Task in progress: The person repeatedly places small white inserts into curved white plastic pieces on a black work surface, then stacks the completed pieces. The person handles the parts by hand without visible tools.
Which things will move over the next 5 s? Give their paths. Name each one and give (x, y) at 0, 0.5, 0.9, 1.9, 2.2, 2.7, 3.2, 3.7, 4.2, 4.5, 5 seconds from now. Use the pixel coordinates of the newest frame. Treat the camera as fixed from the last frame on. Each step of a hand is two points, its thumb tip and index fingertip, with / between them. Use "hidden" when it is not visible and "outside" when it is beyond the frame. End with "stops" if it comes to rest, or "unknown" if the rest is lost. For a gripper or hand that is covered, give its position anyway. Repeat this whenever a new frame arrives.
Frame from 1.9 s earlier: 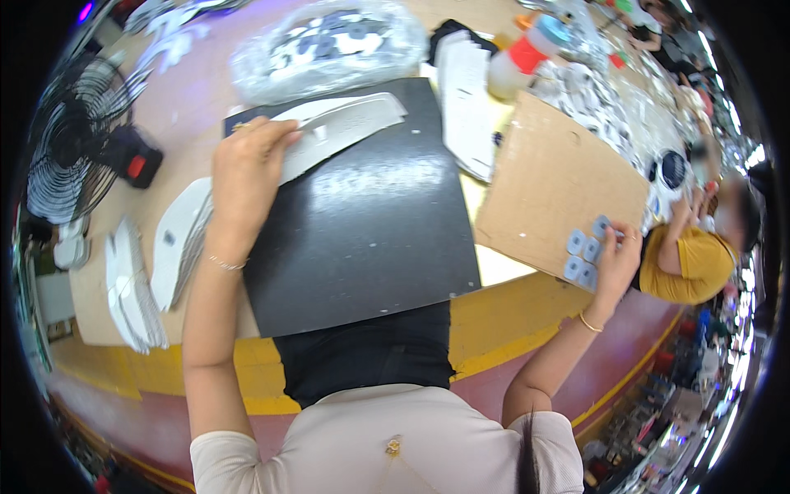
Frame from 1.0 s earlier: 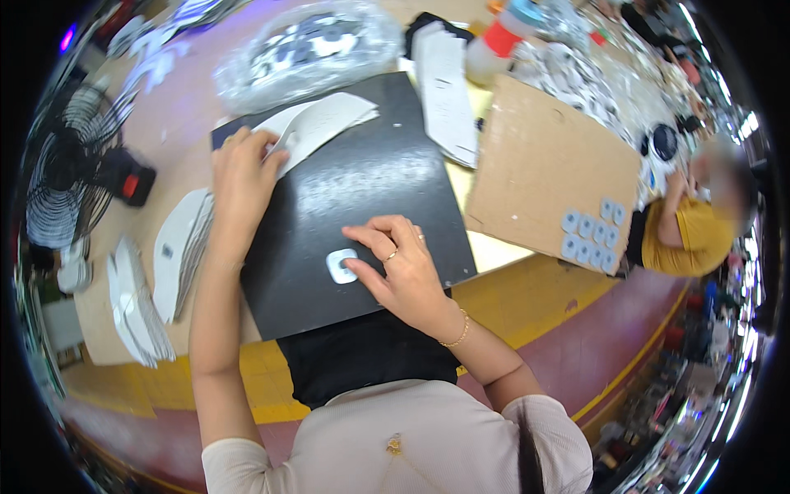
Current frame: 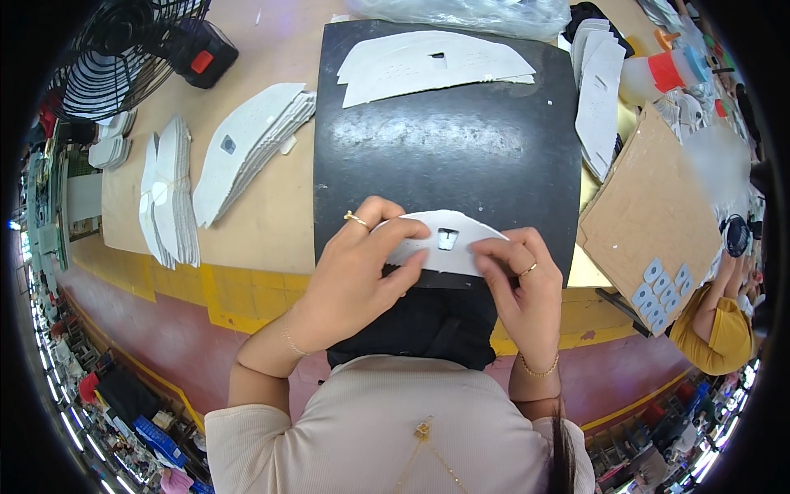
curved white piece with cutout: (447, 241) (449, 234) (450, 234) (449, 232) (448, 232) (448, 230) (447, 230) (444, 231) (443, 224) (357, 175) (234, 141)
small insert with tree logo: (446, 241) (446, 241) (446, 241) (446, 241) (446, 241) (446, 241) (447, 229) (446, 233) (441, 224) (352, 186) (230, 143)
left hand: (414, 253)/(420, 235) (428, 250)/(424, 229) (429, 249)/(425, 229) (429, 247)/(424, 227) (428, 246)/(424, 226) (428, 246)/(424, 224) (421, 257)/(428, 234) (418, 266)/(430, 234) (395, 239)/(382, 208) (316, 182)/(308, 176) (225, 164)/(208, 150)
right hand: (478, 259)/(479, 247) (467, 247)/(479, 246) (467, 249)/(480, 247) (467, 247)/(480, 244) (466, 247)/(479, 243) (465, 245)/(469, 227) (486, 258)/(475, 223) (470, 261)/(452, 219) (677, 274)/(691, 255) (684, 283)/(691, 270) (688, 277)/(691, 274)

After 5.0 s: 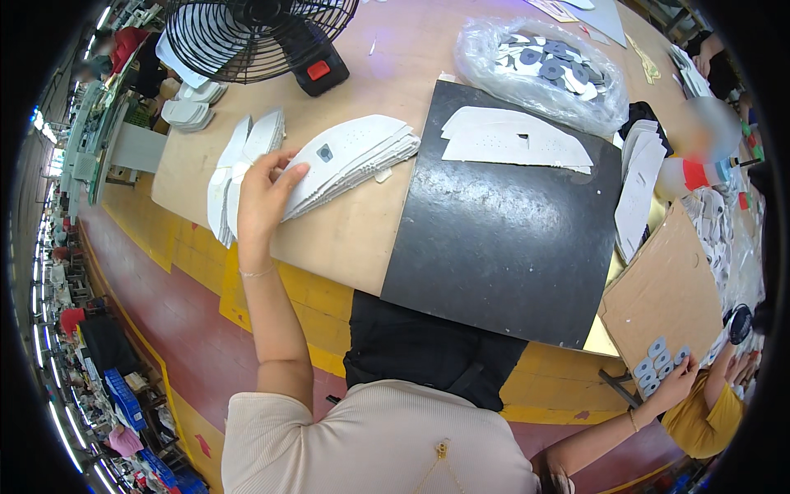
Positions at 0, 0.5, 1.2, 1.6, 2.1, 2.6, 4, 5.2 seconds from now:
curved white piece with cutout: (328, 153) (353, 146) (332, 158) stops
curved white piece with cutout: (522, 140) (522, 140) (541, 167) (495, 275) (491, 296) (492, 310) (502, 281) (499, 278)
small insert with tree logo: (683, 356) (694, 372) (581, 301) (593, 325) (514, 252) (505, 267) stops
left hand: (311, 170)/(294, 151) (374, 187)/(375, 102) (537, 176)/(540, 166) (484, 268)/(482, 249) (471, 301)/(478, 295) (470, 309)/(475, 303) (478, 282)/(483, 267) (479, 285)/(480, 264)
right hand: (688, 358)/(692, 356) (696, 375)/(698, 371) (581, 306)/(587, 299) (596, 330)/(602, 319) (528, 253)/(530, 244) (509, 318)/(524, 284) (515, 292)/(526, 276) (510, 288)/(522, 274)

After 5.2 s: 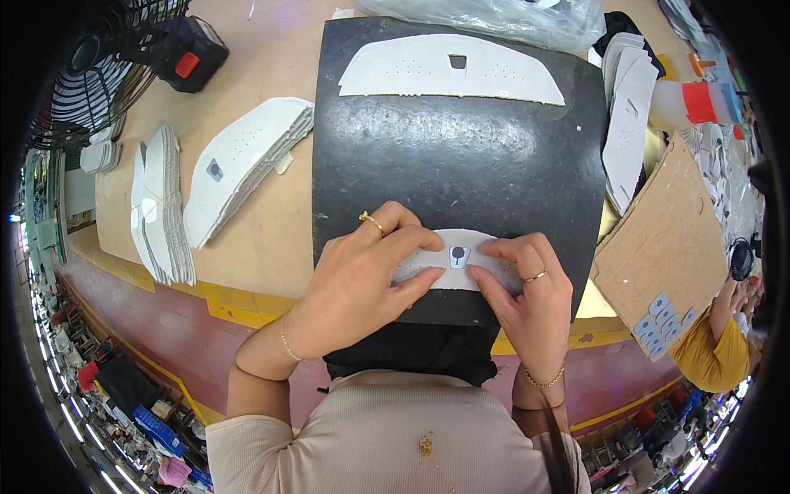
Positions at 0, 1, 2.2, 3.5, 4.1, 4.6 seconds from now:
curved white piece with cutout: (458, 259) (458, 257) (452, 249) (235, 153) (260, 136) (219, 168)
small insert with tree logo: (458, 256) (458, 256) (454, 252) (226, 156) (220, 162) (214, 168)
left hand: (434, 273)/(431, 246) (431, 270)/(428, 243) (423, 284)/(434, 247) (216, 173)/(201, 157) (299, 138)/(270, 56) (408, 73)/(399, 42)
right hand: (475, 267)/(488, 250) (477, 265)/(487, 247) (474, 284)/(469, 232) (688, 304)/(691, 305) (682, 310)/(684, 313) (686, 309)/(685, 311)

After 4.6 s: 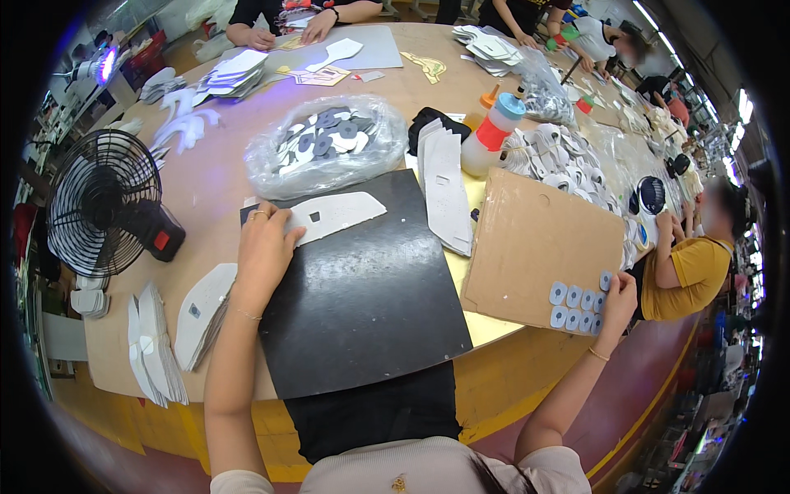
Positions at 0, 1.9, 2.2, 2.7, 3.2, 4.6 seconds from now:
curved white piece with cutout: (315, 219) (370, 372) (365, 348) (356, 318) stops
small insert with tree logo: (606, 280) (348, 313) stops
left hand: (296, 232)/(286, 212) (343, 372)/(347, 365) (339, 350)/(338, 343) (341, 333)/(334, 317) stops
right hand: (615, 276)/(616, 278) (395, 372)/(392, 355) (391, 341)/(388, 330) (372, 320)/(373, 303) stops

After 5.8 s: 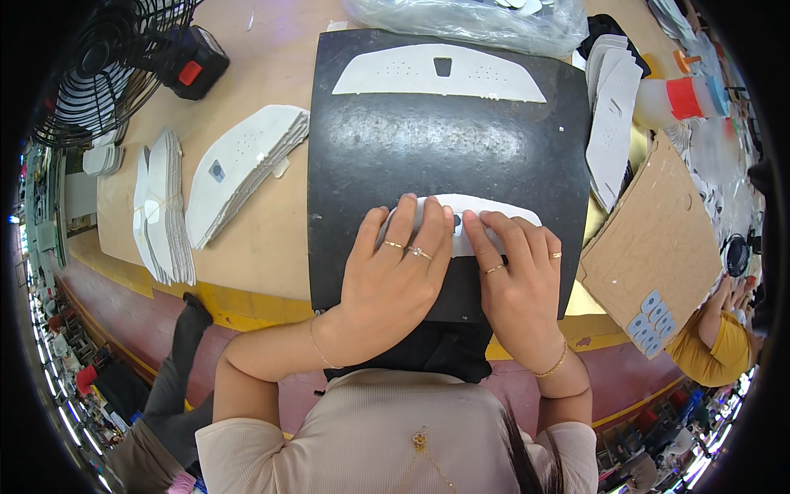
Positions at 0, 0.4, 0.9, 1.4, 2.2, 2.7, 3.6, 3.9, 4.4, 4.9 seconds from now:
curved white piece with cutout: (454, 226) (447, 223) (417, 219) (238, 157) (227, 167) (218, 173) stops
curved white piece with cutout: (442, 69) (442, 69) (442, 69) (442, 69) (442, 69) (442, 69) (445, 325) (448, 314) (440, 306) (439, 303)
small insert with tree logo: (456, 224) (448, 223) (417, 219) (236, 157) (223, 168) (213, 174) stops
small insert with tree logo: hidden hidden hidden (652, 289) (655, 284) (542, 234) (432, 237) (440, 236) stops
left hand: (428, 255)/(439, 216) (416, 236)/(423, 197) (363, 213)/(352, 206) (214, 167)/(207, 163) (264, 189)/(222, 138) (356, 102)/(335, 67) (416, 315)/(401, 311) (425, 309)/(406, 307) (414, 308)/(397, 304) (417, 305)/(401, 298)
right hand: (480, 255)/(473, 216) (476, 267)/(469, 224) (620, 268)/(634, 242) (650, 297)/(662, 291) (661, 290)/(663, 289) (564, 243)/(567, 230) (483, 326)/(494, 312) (484, 306)/(490, 299) (480, 301)/(477, 286) (479, 300)/(477, 286)

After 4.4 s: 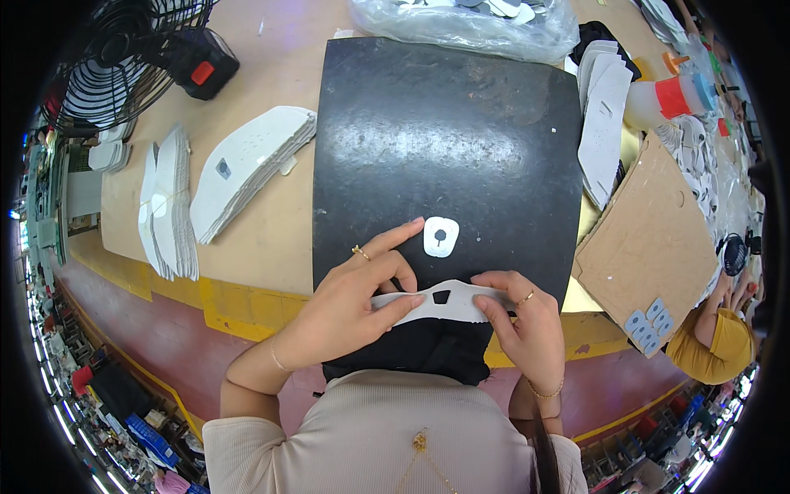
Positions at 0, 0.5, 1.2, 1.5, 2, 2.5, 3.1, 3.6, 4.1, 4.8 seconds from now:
curved white piece with cutout: (441, 299) (440, 296) (441, 247) (443, 246) (442, 244) stops
left hand: (415, 304)/(399, 299) (417, 300)/(402, 294) (416, 269)/(404, 241) (416, 269)/(401, 243) (415, 265)/(402, 242) (416, 262)/(401, 238) (417, 262)/(403, 236) (416, 261)/(403, 235) (416, 259)/(405, 233) (412, 263)/(424, 236)
right hand: (479, 297)/(476, 282) (478, 296)/(476, 283) (465, 258)/(474, 241) (463, 258)/(474, 241) (463, 258)/(474, 244) (462, 257)/(473, 243) (461, 256)/(473, 242) (461, 256)/(472, 240) (461, 254)/(468, 237) (461, 253)/(463, 233)

